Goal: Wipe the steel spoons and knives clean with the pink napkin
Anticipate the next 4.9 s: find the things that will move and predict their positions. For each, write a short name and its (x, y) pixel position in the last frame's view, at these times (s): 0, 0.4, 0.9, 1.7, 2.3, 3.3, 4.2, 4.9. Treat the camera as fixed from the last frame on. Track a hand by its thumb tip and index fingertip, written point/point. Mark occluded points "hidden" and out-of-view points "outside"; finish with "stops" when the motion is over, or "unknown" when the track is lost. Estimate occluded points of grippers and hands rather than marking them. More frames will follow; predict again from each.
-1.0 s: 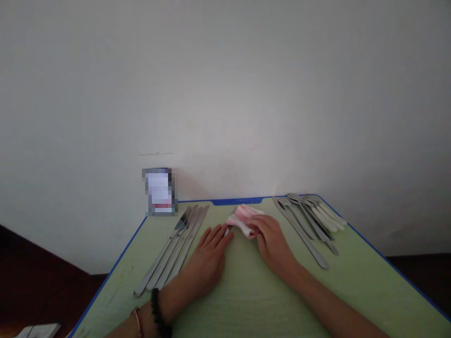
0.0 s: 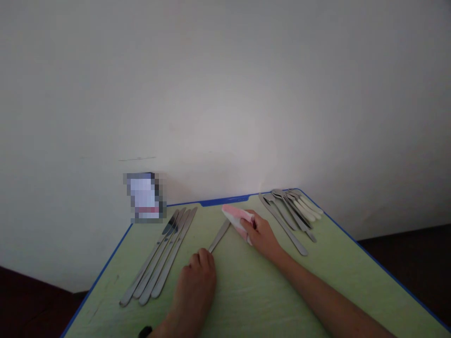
pink and white napkin: (239, 221) (244, 214) (243, 218) (246, 216) (249, 217) (241, 219) (242, 216) (245, 217)
steel table knife: (211, 249) (215, 247) (219, 239) (225, 234) (230, 237) (229, 242) (231, 240) (235, 243)
left hand: (197, 266)/(204, 260) (207, 257)/(209, 260) (222, 241)/(222, 245) (225, 251)/(231, 247) (229, 257)/(237, 257) (227, 257)/(237, 257) (229, 262)/(238, 260) (230, 268)/(240, 265)
right hand: (242, 219)/(238, 217) (249, 211)/(247, 208) (249, 214)/(248, 209) (253, 208)/(249, 205) (258, 206)/(250, 207) (246, 209)/(241, 212) (252, 208)/(246, 207) (259, 201)/(246, 206)

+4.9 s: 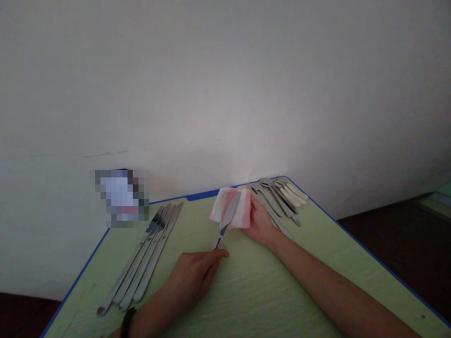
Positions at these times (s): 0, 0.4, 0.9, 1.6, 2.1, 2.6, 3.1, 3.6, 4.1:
pink and white napkin: (232, 207) (231, 208) (235, 208) (238, 209) (227, 218) (230, 213) (231, 206) (231, 211) (235, 208)
steel table knife: (221, 236) (219, 237) (224, 237) (234, 244) (229, 239) (229, 237) (224, 228) (229, 234) (231, 237)
left hand: (217, 260)/(228, 256) (217, 259)/(229, 255) (215, 255)/(223, 236) (234, 317)/(247, 277) (232, 300)/(242, 262) (219, 283)/(236, 265) (217, 273)/(234, 249) (218, 274)/(238, 253) (219, 283)/(241, 267)
right hand: (245, 191)/(232, 196) (238, 195)/(229, 199) (239, 195)/(236, 201) (241, 192)/(233, 197) (229, 205)/(226, 210) (234, 199)/(231, 202) (236, 198)/(231, 199) (234, 201)/(233, 200) (239, 194)/(236, 198)

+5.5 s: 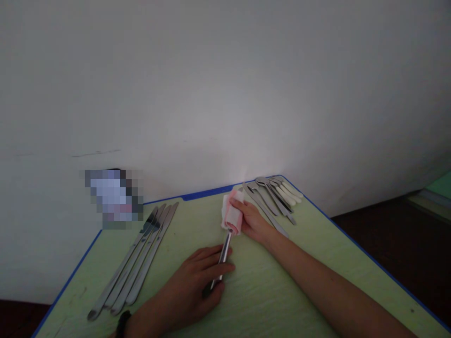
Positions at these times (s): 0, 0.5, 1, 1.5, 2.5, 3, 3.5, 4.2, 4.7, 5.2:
pink and white napkin: (233, 212) (230, 214) (230, 217) (231, 221) (230, 220) (228, 220) stops
steel table knife: (228, 238) (227, 240) (229, 238) (224, 228) (230, 232) stops
left hand: (218, 282)/(237, 268) (218, 282)/(236, 269) (211, 280)/(234, 267) (213, 274)/(234, 270) (225, 285)/(237, 282) (224, 284)/(239, 275) (220, 283)/(230, 244) (220, 283)/(231, 249) stops

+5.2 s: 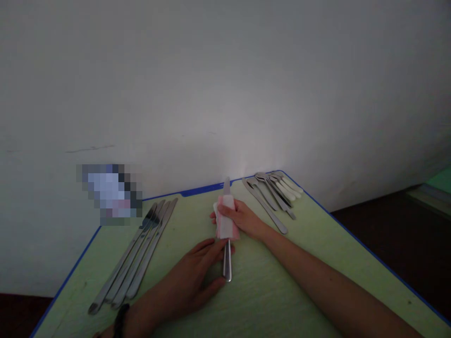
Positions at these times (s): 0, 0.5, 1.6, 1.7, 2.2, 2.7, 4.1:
pink and white napkin: (226, 218) (226, 217) (231, 211) (233, 208) (239, 204) (236, 206) (228, 210)
steel table knife: (227, 227) (227, 227) (230, 226) (232, 220) (228, 235) (227, 243) (227, 225)
left hand: (219, 277)/(230, 244) (220, 278)/(232, 246) (222, 278)/(235, 272) (221, 277)/(231, 278) (211, 291)/(215, 299) (219, 315)/(221, 296) (217, 265)/(225, 264)
right hand: (217, 206)/(217, 208) (217, 206)/(217, 208) (229, 191)/(223, 199) (237, 186)/(227, 194) (246, 182)/(234, 191) (242, 183)/(231, 192) (235, 188)/(230, 206)

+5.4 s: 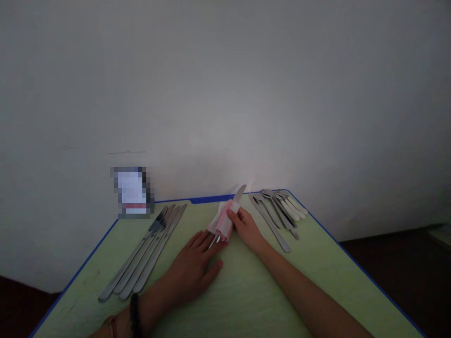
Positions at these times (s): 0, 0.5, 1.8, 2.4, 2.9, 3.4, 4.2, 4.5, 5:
pink and white napkin: (223, 221) (218, 213) (221, 208) (213, 206) (211, 208) stops
steel table knife: (226, 217) (220, 216) (222, 215) (215, 209) (212, 211) (211, 215) stops
left hand: (219, 261)/(227, 242) (206, 233)/(207, 218) (211, 217)/(212, 207) (213, 241)/(213, 225) (212, 240)/(216, 229) (214, 251)/(216, 230) (215, 247)/(218, 228) stops
right hand: (226, 208)/(225, 212) (219, 202)/(218, 205) (222, 196)/(219, 203) (216, 195)/(215, 200) (213, 194)/(212, 204) (208, 198)/(209, 206) stops

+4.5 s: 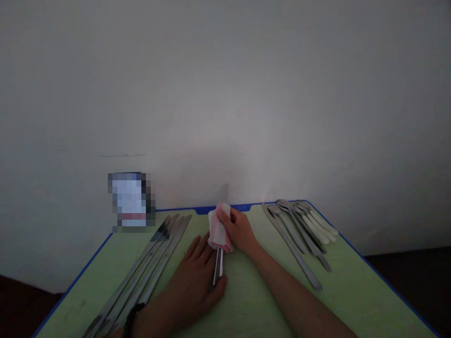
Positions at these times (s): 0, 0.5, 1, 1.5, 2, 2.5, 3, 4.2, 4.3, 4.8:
pink and white napkin: (220, 227) (220, 226) (221, 227) (228, 218) (241, 215) (233, 218) (232, 219) (235, 217) stops
steel table knife: (221, 234) (221, 233) (223, 234) (226, 235) (237, 239) (232, 243) stops
left hand: (223, 276)/(229, 248) (224, 276)/(227, 248) (225, 276)/(227, 249) (222, 273)/(230, 250) (234, 296)/(244, 278) (231, 287)/(237, 271) (230, 293)/(238, 275) (226, 293)/(235, 282) (226, 292)/(236, 281) (225, 290)/(237, 276)
right hand: (218, 209)/(220, 220) (218, 210)/(220, 220) (219, 211)/(220, 221) (237, 199)/(232, 213) (244, 192)/(238, 207) (238, 198)/(232, 213) (233, 199)/(231, 215) (240, 193)/(232, 210) stops

